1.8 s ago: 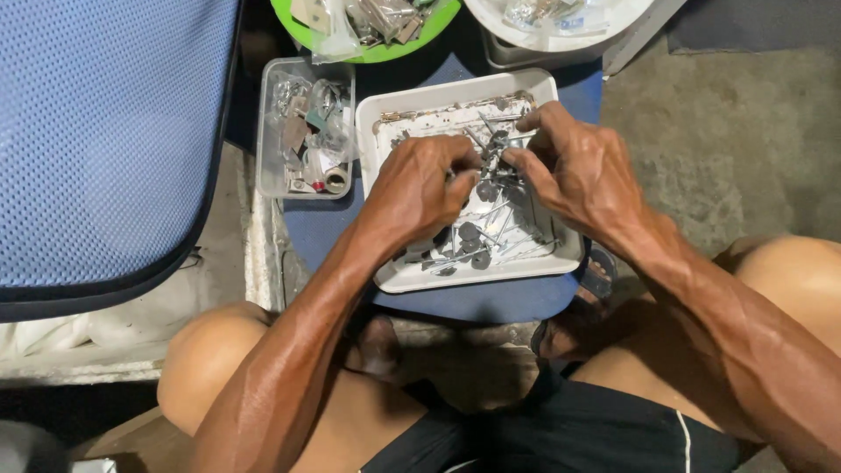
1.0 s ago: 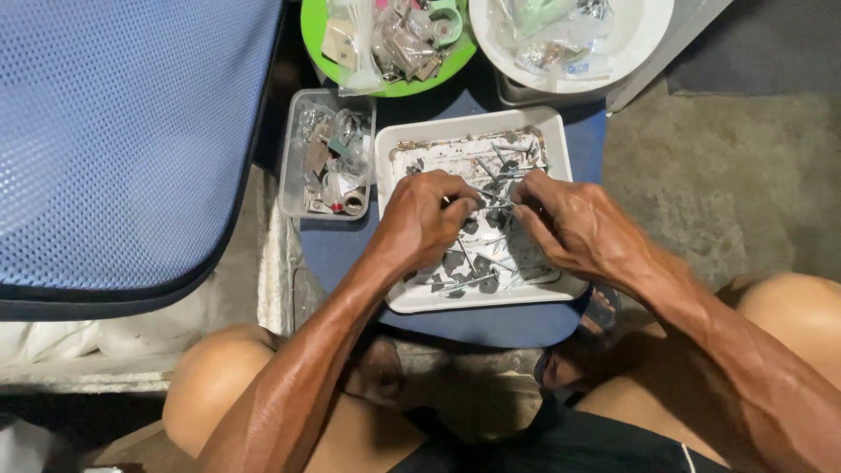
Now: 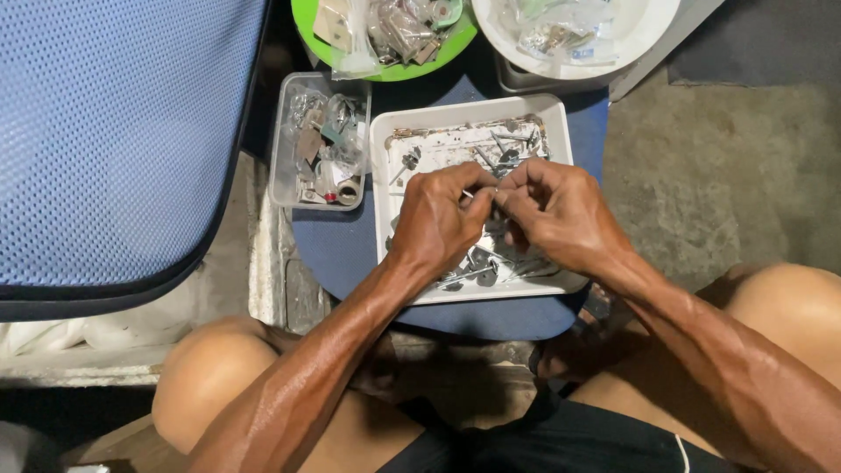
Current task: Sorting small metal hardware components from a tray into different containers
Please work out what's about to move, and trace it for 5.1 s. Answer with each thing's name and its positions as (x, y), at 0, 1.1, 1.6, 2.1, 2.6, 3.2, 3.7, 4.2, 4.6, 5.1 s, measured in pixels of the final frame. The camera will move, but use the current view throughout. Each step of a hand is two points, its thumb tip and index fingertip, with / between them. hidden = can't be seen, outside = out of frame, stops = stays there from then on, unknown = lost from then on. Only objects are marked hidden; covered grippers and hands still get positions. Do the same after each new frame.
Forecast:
silver roofing nail: hidden hidden (490, 218) (491, 212) (490, 190) hidden hidden hidden hidden hidden
left hand: (486, 193)/(499, 187) (448, 259)/(440, 254) (455, 209)/(464, 212) (475, 206)/(481, 201) (471, 194)/(485, 191) (434, 226)/(445, 223) (449, 211)/(455, 215) (459, 202)/(467, 196) (468, 201)/(476, 201) (475, 196)/(484, 191)
right hand: (504, 203)/(499, 203) (511, 254)/(509, 250) (501, 233)/(508, 228) (503, 224)/(508, 226) (498, 207)/(488, 175) (518, 202)/(515, 204) (520, 221)/(507, 216) (499, 213)/(504, 209) (499, 212)/(504, 211) (497, 199)/(497, 191)

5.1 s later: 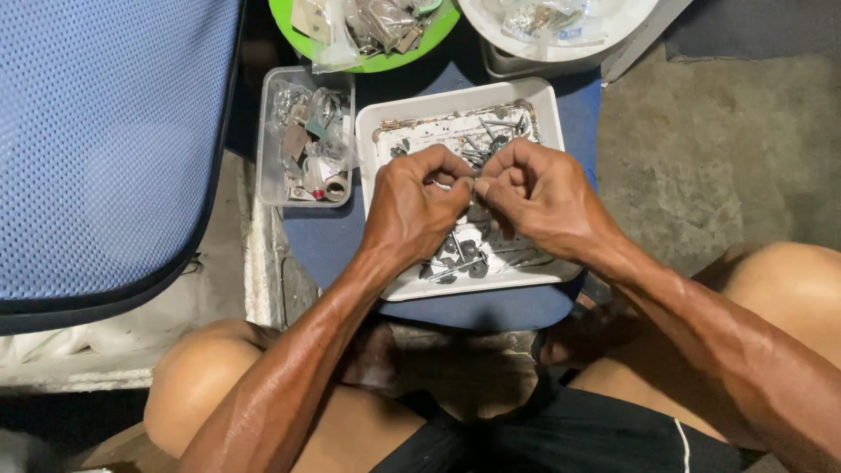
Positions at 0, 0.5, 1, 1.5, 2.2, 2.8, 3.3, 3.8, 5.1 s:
silver roofing nail: hidden hidden hidden (486, 197) (469, 196) (469, 172) hidden hidden hidden
left hand: (463, 188)/(471, 182) (463, 196)/(474, 187) (425, 208)/(433, 197) (428, 201)/(432, 193) (450, 191)/(460, 182) (455, 177)/(467, 166) (462, 189)/(472, 180) (453, 213)/(456, 210) (466, 190)/(475, 183)
right hand: (485, 189)/(485, 181) (491, 197)/(487, 187) (500, 219)/(491, 218) (509, 210)/(502, 200) (484, 209)/(488, 207) (476, 194)/(470, 149) (498, 188)/(502, 177) (543, 245)/(536, 242) (496, 194)/(496, 184)

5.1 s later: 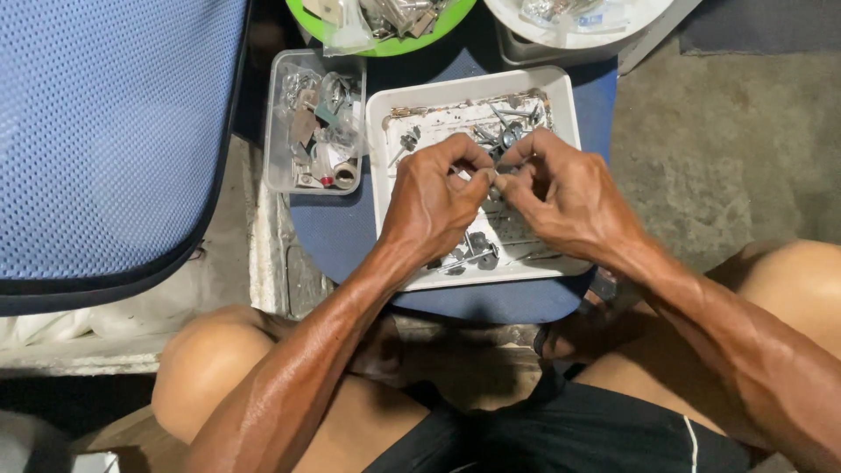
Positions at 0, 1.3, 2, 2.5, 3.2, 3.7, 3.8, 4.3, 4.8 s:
silver roofing nail: hidden hidden hidden (500, 189) (492, 191) (488, 163) (489, 156) (494, 183) hidden
left hand: (481, 180)/(490, 173) (442, 200)/(443, 196) (460, 238)/(470, 231) (459, 185)/(471, 186) (478, 186)/(489, 189) (478, 166)/(489, 163) (471, 153)/(484, 148) (483, 186)/(501, 181) (409, 193)/(422, 192)
right hand: (511, 184)/(511, 174) (511, 212)/(499, 203) (529, 200)/(518, 183) (517, 199)/(520, 201) (500, 203)/(513, 206) (499, 174)/(496, 173) (500, 174)/(502, 140) (504, 186)/(510, 171) (541, 201)/(523, 198)

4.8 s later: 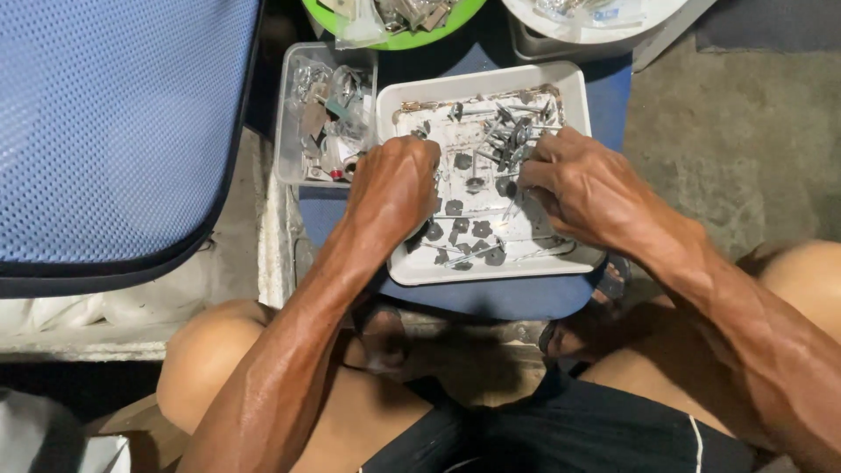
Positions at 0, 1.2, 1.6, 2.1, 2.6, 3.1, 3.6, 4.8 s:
silver roofing nail: hidden hidden (501, 191) (493, 190) (497, 188) (498, 155) hidden hidden
dark rubber washer: hidden hidden hidden (469, 181) (483, 177) (493, 155) hidden hidden
left hand: (416, 185)/(429, 184) (426, 208)/(423, 216) (421, 233)/(425, 233) (457, 177)/(468, 186) (473, 182)/(483, 174) (481, 158)/(491, 145) (452, 192)/(455, 198) (492, 183)/(499, 189)
right hand: (548, 195)/(530, 191) (536, 198)/(525, 183) (533, 202)/(524, 188) (519, 200)/(516, 198) (514, 201)/(516, 198) (509, 173)/(503, 131) (522, 161)/(524, 139) (549, 152)/(548, 153)

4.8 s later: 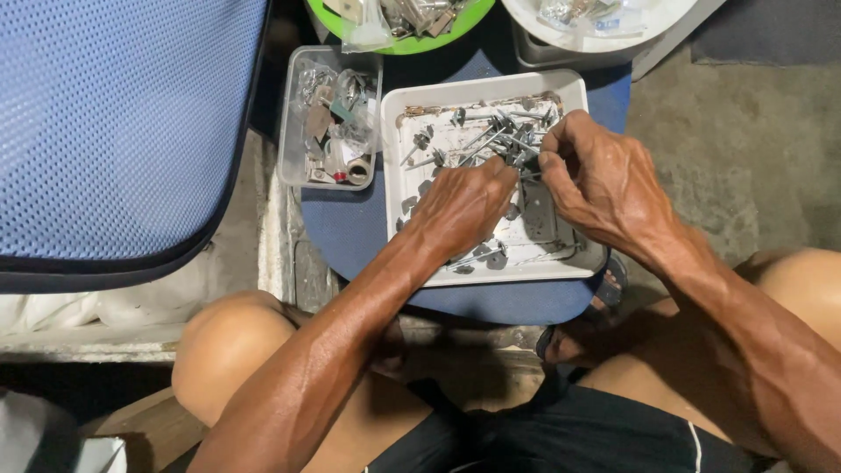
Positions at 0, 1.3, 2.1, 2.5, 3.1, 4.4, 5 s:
silver roofing nail: hidden hidden hidden (528, 150) (529, 162) (527, 172) (503, 188)
left hand: (495, 188)/(503, 194) (499, 159)/(510, 153) (467, 172)/(472, 178) (446, 202)/(445, 203) (489, 251)/(481, 247) (415, 224)/(422, 230) (477, 177)/(481, 168)
right hand: (553, 158)/(552, 159) (520, 175)/(519, 149) (538, 180)/(534, 178) (547, 162)/(547, 158) (545, 171)/(549, 167) (539, 178)/(542, 173) (518, 207)/(522, 201)

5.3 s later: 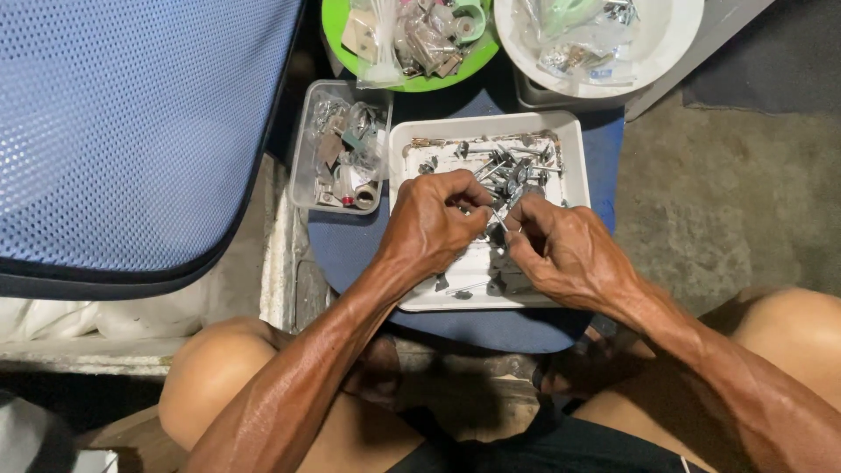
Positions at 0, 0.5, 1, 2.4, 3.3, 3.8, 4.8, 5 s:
silver roofing nail: hidden hidden hidden hidden hidden (456, 166) (500, 164) (472, 164)
dark rubber washer: hidden hidden hidden hidden hidden (445, 150) (469, 163) (473, 154)
left hand: (482, 211)/(490, 205) (484, 206)/(495, 200) (453, 220)/(449, 224) (440, 197)/(446, 198) (467, 168)/(467, 158) (437, 153)/(439, 141) (462, 168)/(471, 163) (466, 157)/(475, 153)
right hand: (513, 237)/(514, 232) (508, 225)/(505, 187) (526, 216)/(529, 205) (516, 207)/(511, 191) (484, 164)/(480, 168) (470, 170)/(464, 169) (495, 166)/(487, 158) (483, 164)/(472, 135)

